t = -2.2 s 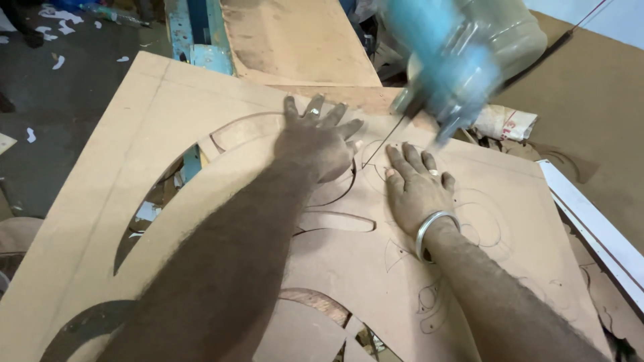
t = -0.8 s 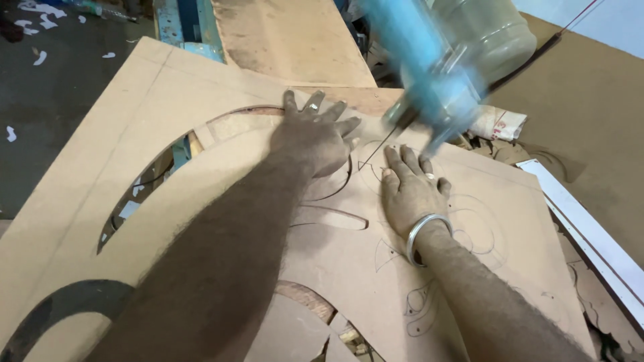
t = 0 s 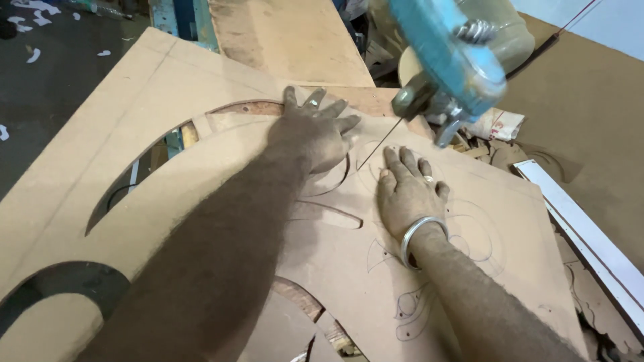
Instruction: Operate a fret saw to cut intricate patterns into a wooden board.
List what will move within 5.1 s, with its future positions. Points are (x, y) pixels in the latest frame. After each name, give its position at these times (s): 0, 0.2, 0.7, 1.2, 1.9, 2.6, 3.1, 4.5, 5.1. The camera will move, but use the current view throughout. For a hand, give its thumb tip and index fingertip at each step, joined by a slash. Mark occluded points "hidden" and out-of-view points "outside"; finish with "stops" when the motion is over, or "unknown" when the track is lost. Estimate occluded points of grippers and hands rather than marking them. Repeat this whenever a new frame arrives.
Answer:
left hand: (357, 136)/(357, 117) (357, 136)/(356, 117) (357, 137)/(354, 114) (358, 136)/(357, 114) (357, 128)/(358, 106) (346, 168)/(338, 133) (346, 167)/(341, 129) (350, 152)/(347, 117) (351, 148)/(349, 113)
right hand: (385, 175)/(390, 149) (386, 175)/(390, 148) (384, 174)/(389, 149) (384, 176)/(391, 150) (382, 176)/(391, 149) (394, 188)/(394, 158) (391, 186)/(394, 155) (395, 180)/(401, 153) (397, 179)/(403, 152)

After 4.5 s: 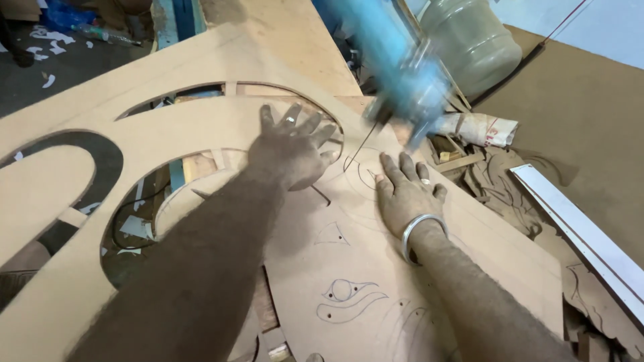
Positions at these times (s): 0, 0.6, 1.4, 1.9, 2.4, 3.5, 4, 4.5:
left hand: (334, 155)/(331, 125) (335, 153)/(332, 122) (336, 149)/(333, 119) (342, 141)/(339, 112) (333, 142)/(320, 113) (341, 140)/(334, 111) (339, 135)/(332, 108) (342, 132)/(334, 106)
right hand: (379, 180)/(384, 156) (381, 179)/(386, 154) (380, 177)/(388, 154) (383, 172)/(392, 150) (387, 170)/(395, 150) stops

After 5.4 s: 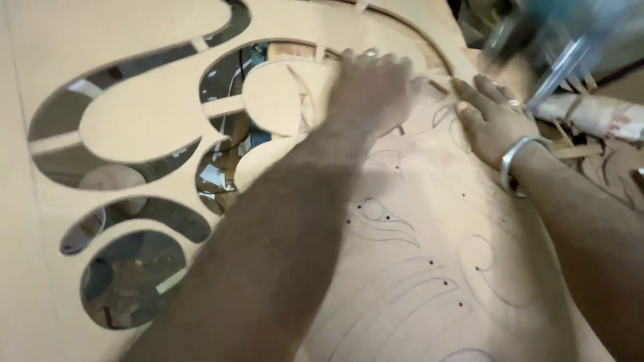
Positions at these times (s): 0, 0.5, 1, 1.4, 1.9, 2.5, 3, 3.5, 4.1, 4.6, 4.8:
large wooden board with drawn and cut-out patterns: (352, 201) (332, 210) (325, 218) (310, 221) (316, 213) (327, 216) (328, 220) (328, 216) (329, 216) (333, 219) (333, 221)
left hand: (418, 90)/(404, 80) (387, 161)/(370, 112) (377, 159)/(366, 112) (371, 161)/(361, 117) (374, 160)/(368, 115) (383, 162)/(376, 112) (381, 164)/(371, 110) (383, 158)/(375, 105) (390, 164)/(379, 108) stops
right hand: (459, 111)/(460, 84) (461, 122)/(464, 96) (463, 124)/(466, 101) (458, 128)/(463, 105) (458, 119)/(469, 106) (457, 132)/(460, 130) (458, 133)/(463, 121) (458, 133)/(466, 125) (455, 136)/(458, 127) (455, 131)/(455, 111) (456, 129)/(453, 100)

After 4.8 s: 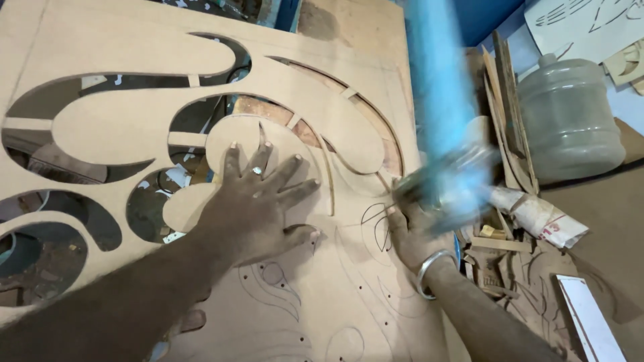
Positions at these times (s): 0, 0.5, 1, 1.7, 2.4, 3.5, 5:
large wooden board with drawn and cut-out patterns: (247, 277) (247, 279) (247, 264) (239, 258) (237, 254) (241, 250) (238, 240)
left hand: (314, 235)/(317, 177) (313, 237)/(316, 178) (313, 230)/(319, 171) (309, 229)/(321, 173) (308, 224)/(322, 168) (313, 216)/(323, 163) (316, 212)/(329, 161)
right hand: (393, 211)/(398, 182) (392, 209)/(396, 181) (391, 207)/(404, 202) (393, 218)/(403, 189) (394, 220)/(406, 210) (399, 223)/(409, 211) (395, 234)/(426, 238)

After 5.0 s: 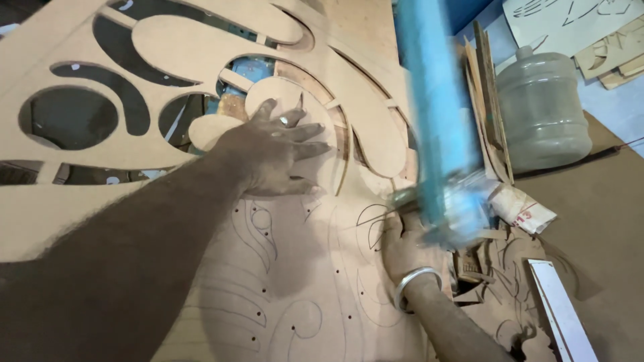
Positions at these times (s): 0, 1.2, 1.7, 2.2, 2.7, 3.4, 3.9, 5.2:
large wooden board with drawn and cut-out patterns: (236, 223) (239, 221) (240, 217) (230, 206) (224, 204) (222, 199) (224, 196) (228, 190)
left hand: (318, 195)/(330, 145) (318, 192)/(332, 145) (318, 185)/(334, 143) (328, 202)/(320, 154) (328, 198)/(325, 150) (332, 195)/(326, 145) (334, 193)/(326, 145) (338, 190)/(332, 142)
right hand: (391, 219)/(418, 223) (390, 225)/(403, 218) (382, 228)/(395, 222) (379, 226)/(392, 214) (383, 238)/(392, 236) (383, 241)/(395, 226) (385, 243)/(397, 215) (384, 247)/(399, 241)

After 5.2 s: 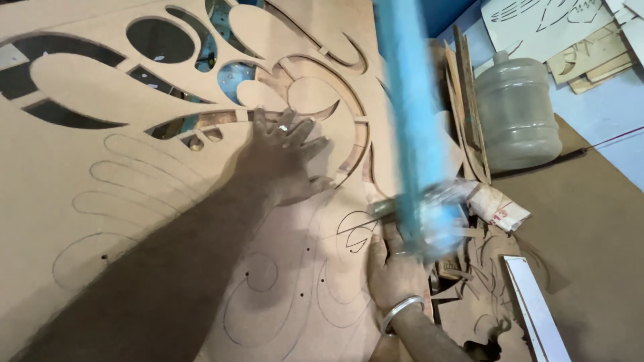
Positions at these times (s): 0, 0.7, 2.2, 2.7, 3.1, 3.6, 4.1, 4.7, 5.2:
large wooden board with drawn and cut-out patterns: (221, 186) (219, 185) (224, 174) (225, 167) (211, 163) (210, 155) (215, 154) (220, 152) (227, 146)
left hand: (331, 185)/(324, 138) (330, 185)/(327, 139) (333, 185)/(331, 138) (331, 165)/(326, 136) (260, 247)/(265, 190) (262, 235)/(266, 180) (261, 230)/(267, 176) (261, 226)/(265, 171) (263, 219)/(272, 166)
right hand: (375, 239)/(389, 233) (376, 246)/(390, 237) (375, 250)/(386, 243) (372, 252)/(387, 244) (345, 251)/(353, 238) (348, 253)/(358, 235) (349, 254)/(363, 228) stops

